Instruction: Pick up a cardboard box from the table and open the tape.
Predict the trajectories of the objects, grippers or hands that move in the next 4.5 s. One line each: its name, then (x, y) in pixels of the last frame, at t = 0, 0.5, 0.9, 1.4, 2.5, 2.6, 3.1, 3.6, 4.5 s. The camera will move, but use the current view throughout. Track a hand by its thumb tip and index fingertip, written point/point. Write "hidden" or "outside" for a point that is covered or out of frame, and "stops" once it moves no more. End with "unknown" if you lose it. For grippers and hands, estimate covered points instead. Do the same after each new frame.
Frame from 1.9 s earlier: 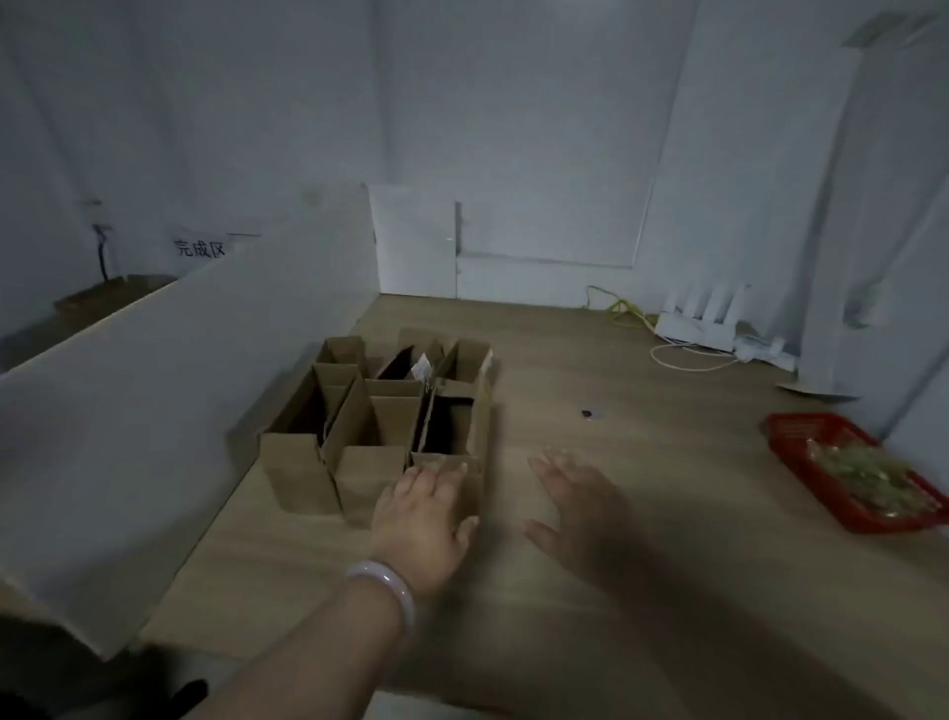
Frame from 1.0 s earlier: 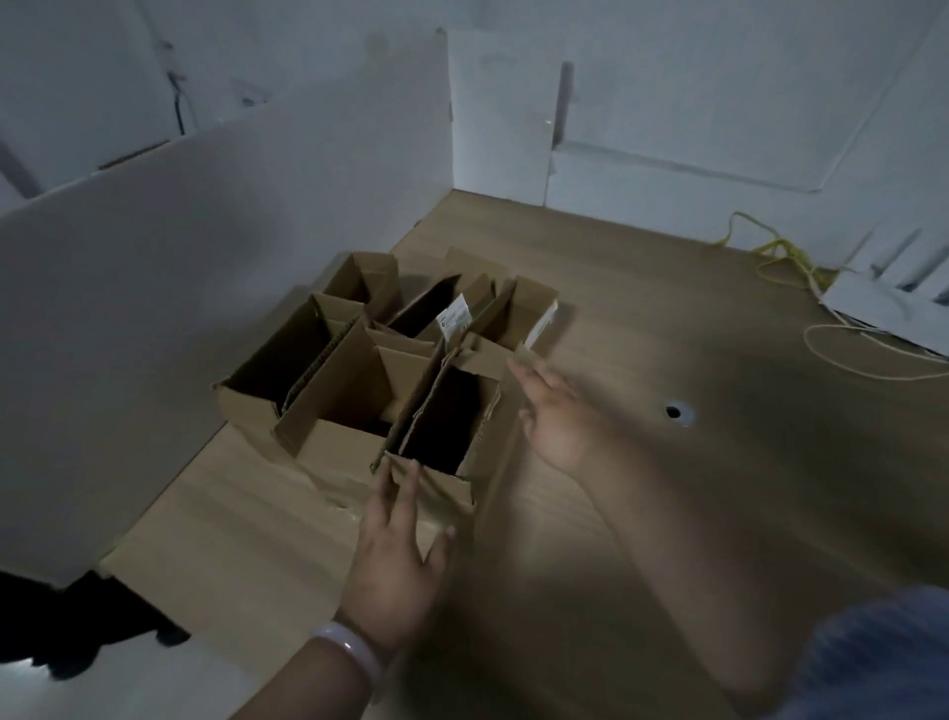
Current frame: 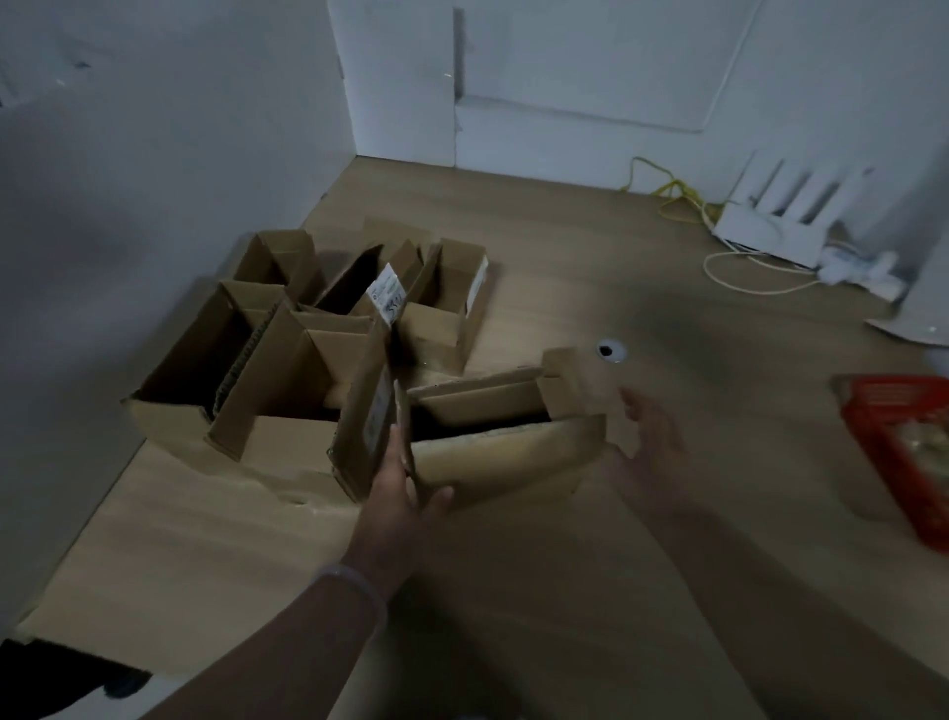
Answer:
small brown taped cardboard box: (501, 442) (529, 436) (573, 441) (586, 513) (589, 535) stops
left hand: (450, 487)/(410, 423) (466, 470)/(437, 425) (511, 490)/(479, 409) (516, 485)/(507, 458) (515, 504)/(500, 497) (505, 523)/(502, 515) (479, 563)/(483, 560) (473, 544)/(480, 553) (487, 519)/(489, 521)
right hand: (602, 439)/(622, 389) (597, 506)/(629, 434) (644, 493)/(673, 444) (686, 508)/(691, 511) (545, 551)/(552, 480) (547, 551)/(556, 480) (548, 553)/(556, 488) stops

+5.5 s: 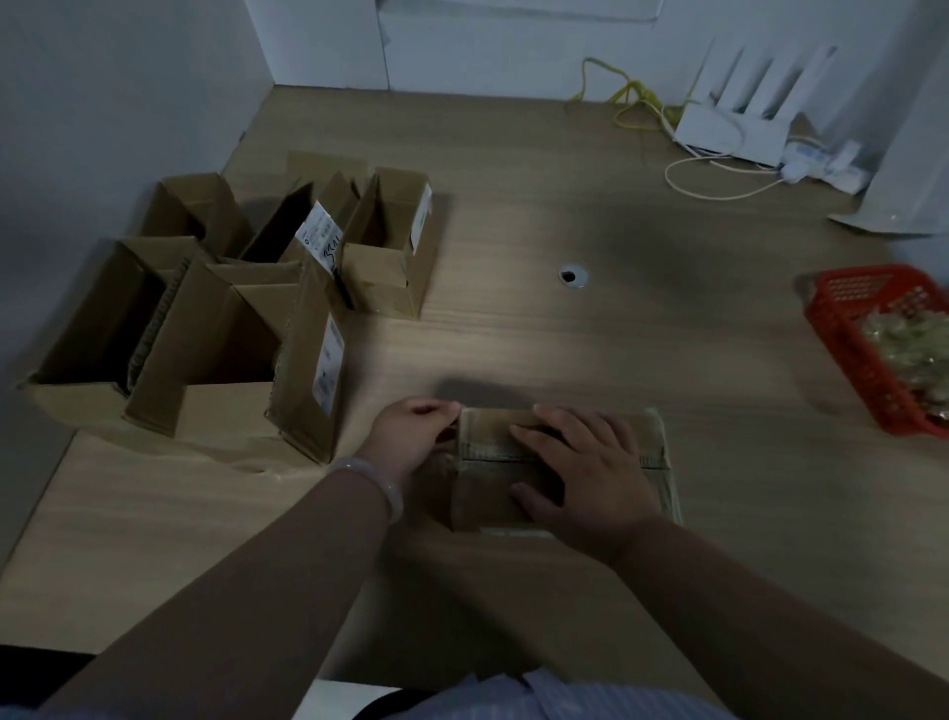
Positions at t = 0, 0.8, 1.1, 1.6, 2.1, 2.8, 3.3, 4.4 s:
left hand: (457, 401)/(460, 407) (457, 431)/(428, 410) (455, 446)/(446, 432) (453, 448)/(449, 429) (438, 440)/(447, 448) (455, 457)/(450, 447) (449, 457)/(446, 466) (505, 440)/(525, 414)
right hand: (516, 487)/(519, 428) (512, 483)/(518, 426) (514, 484)/(518, 427) (515, 484)/(519, 427) (514, 485)/(518, 425) (515, 485)/(518, 424) (513, 485)/(517, 426) (647, 427)/(653, 394)

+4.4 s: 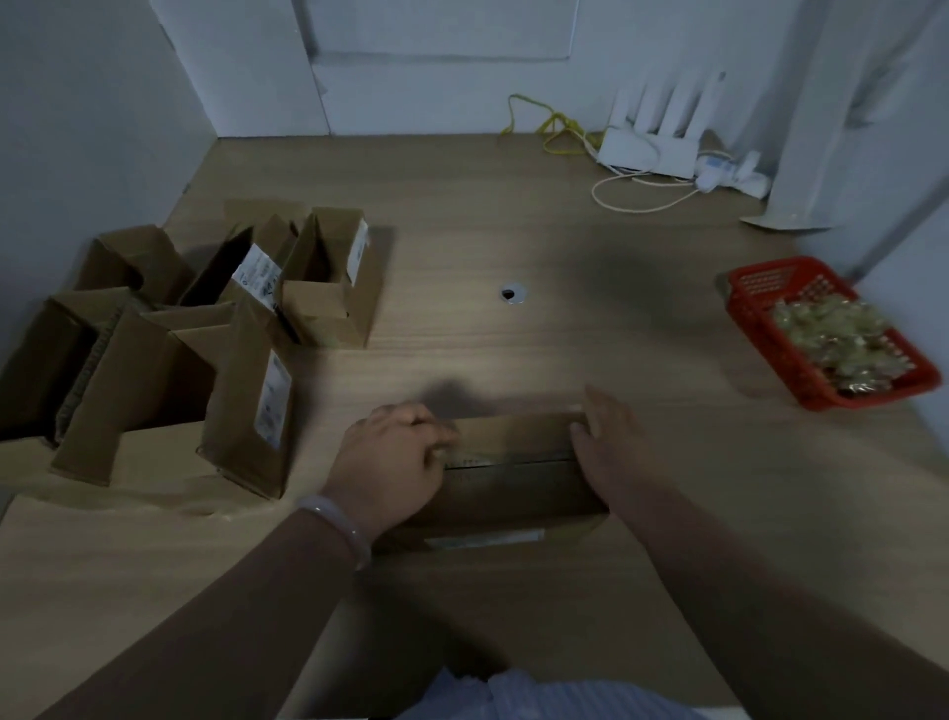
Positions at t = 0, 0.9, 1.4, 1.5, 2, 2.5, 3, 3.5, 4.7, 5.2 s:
left hand: (438, 452)/(456, 426) (540, 472)/(522, 414) (539, 470)/(522, 411) (539, 470)/(522, 411) (542, 469)/(525, 406) (543, 468)/(526, 407) (542, 469)/(524, 408) (542, 470)/(524, 413) (543, 469)/(529, 404) (542, 467)/(528, 402)
right hand: (574, 426)/(579, 395) (587, 423)/(592, 438) (599, 441)/(614, 431) (596, 444)/(600, 447) (598, 459)/(602, 472) (626, 450)/(607, 467) (596, 492)/(599, 506) (646, 451)/(644, 459) (598, 501)/(604, 515) (604, 474)/(609, 488)

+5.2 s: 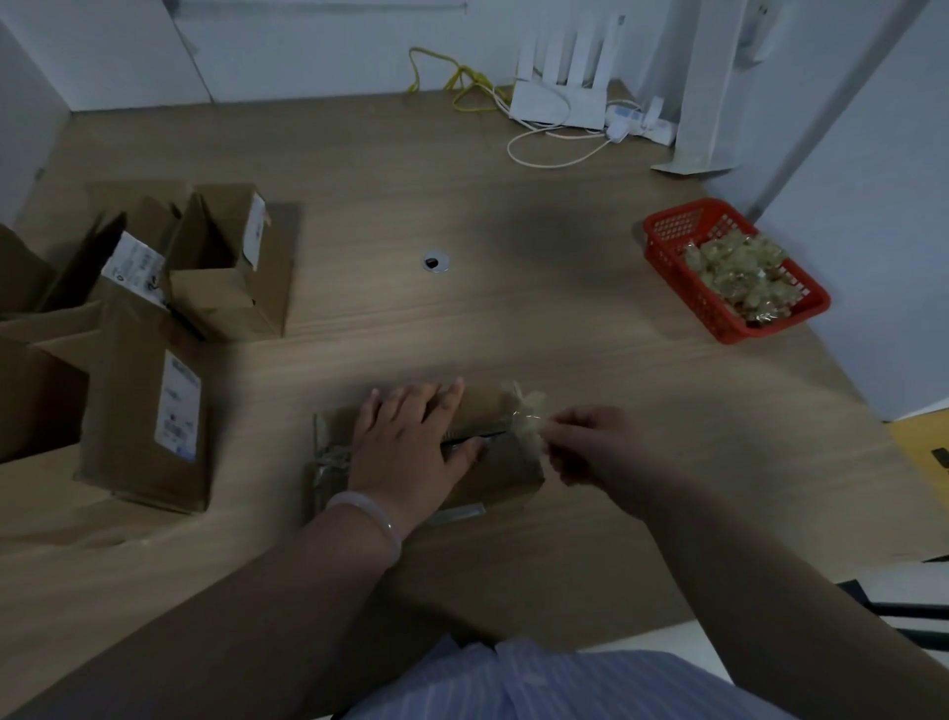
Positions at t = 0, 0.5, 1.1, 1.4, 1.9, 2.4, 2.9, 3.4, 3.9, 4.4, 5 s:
left hand: (476, 434)/(457, 371) (478, 435)/(459, 386) (453, 431)/(444, 425) (454, 430)/(446, 427) (416, 408)/(416, 412) (452, 437)/(446, 431) (407, 448)/(403, 440) (419, 454)/(421, 431) (408, 448)/(401, 447) (376, 469)/(372, 456) (370, 448)/(362, 439)
right hand: (538, 431)/(543, 444) (521, 398)/(530, 378) (470, 415)/(465, 416) (474, 423)/(460, 416) (479, 458)/(474, 395) (471, 455)/(455, 397) (461, 468)/(458, 391) (459, 468)/(455, 390) (441, 483)/(437, 395) (440, 483)/(438, 396) (425, 498)/(424, 400)

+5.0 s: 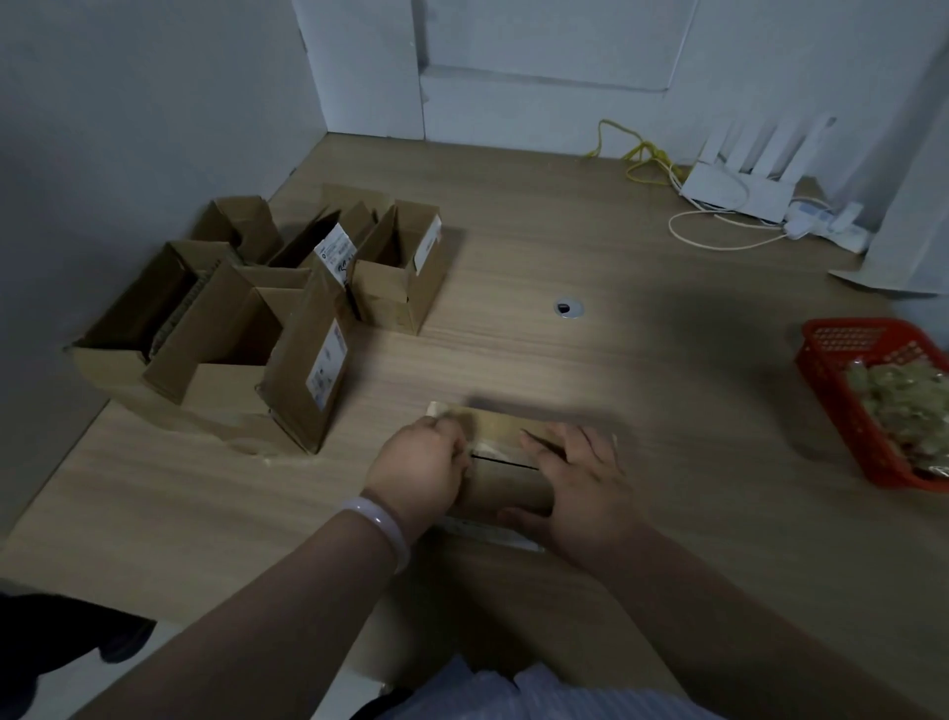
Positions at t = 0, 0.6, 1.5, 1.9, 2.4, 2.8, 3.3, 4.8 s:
left hand: (464, 448)/(460, 438) (392, 426)/(390, 426) (401, 443)/(400, 445) (407, 443)/(399, 436) (404, 439)/(406, 429) (405, 443)/(409, 440) (389, 423)/(408, 429) (405, 451)/(399, 445)

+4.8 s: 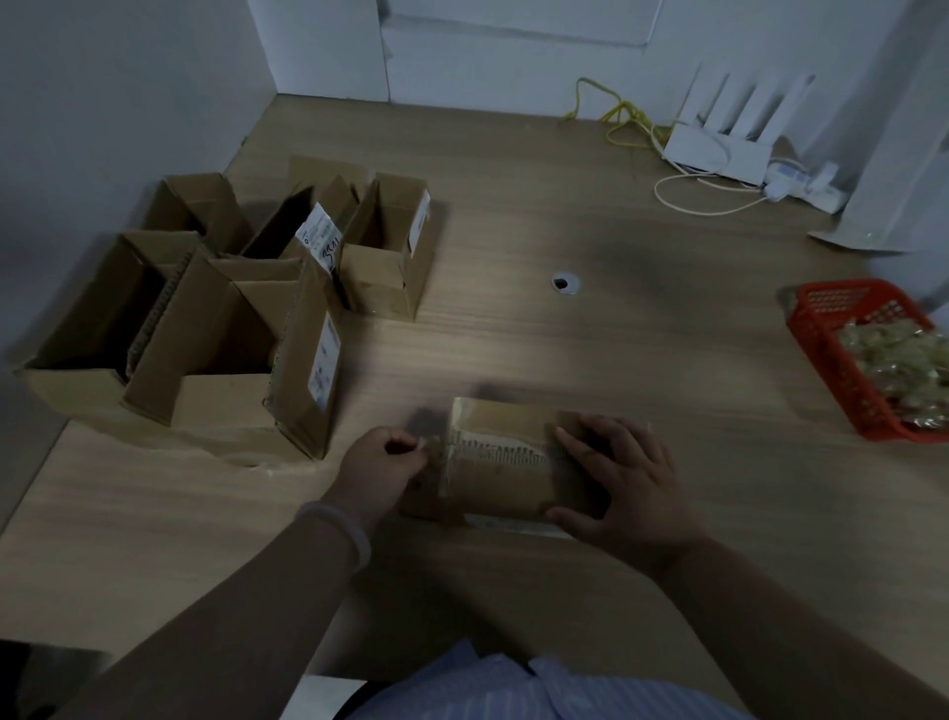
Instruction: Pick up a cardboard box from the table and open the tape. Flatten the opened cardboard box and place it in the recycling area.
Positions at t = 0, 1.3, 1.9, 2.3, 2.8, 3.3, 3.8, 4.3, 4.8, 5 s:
small brown taped cardboard box: (546, 469) (551, 471) (548, 472) (551, 471) (576, 452) (605, 487) (604, 503) (594, 489) (608, 437) (630, 442)
left hand: (428, 452)/(421, 446) (442, 435)/(447, 440) (476, 493)/(480, 416) (519, 490)/(460, 393) (482, 451)/(468, 364) (479, 564)/(528, 487) (553, 523)/(502, 439) (540, 478)/(439, 402) (554, 494)/(462, 356) (574, 514)/(481, 366)
right hand: (549, 512)/(560, 429) (661, 477)/(653, 475) (615, 504)/(624, 448) (588, 498)/(639, 410) (660, 488)/(668, 416) (690, 515)/(686, 515) (683, 558)/(699, 532) (696, 552)/(704, 518) (796, 421)/(771, 406) (750, 388)/(746, 368)

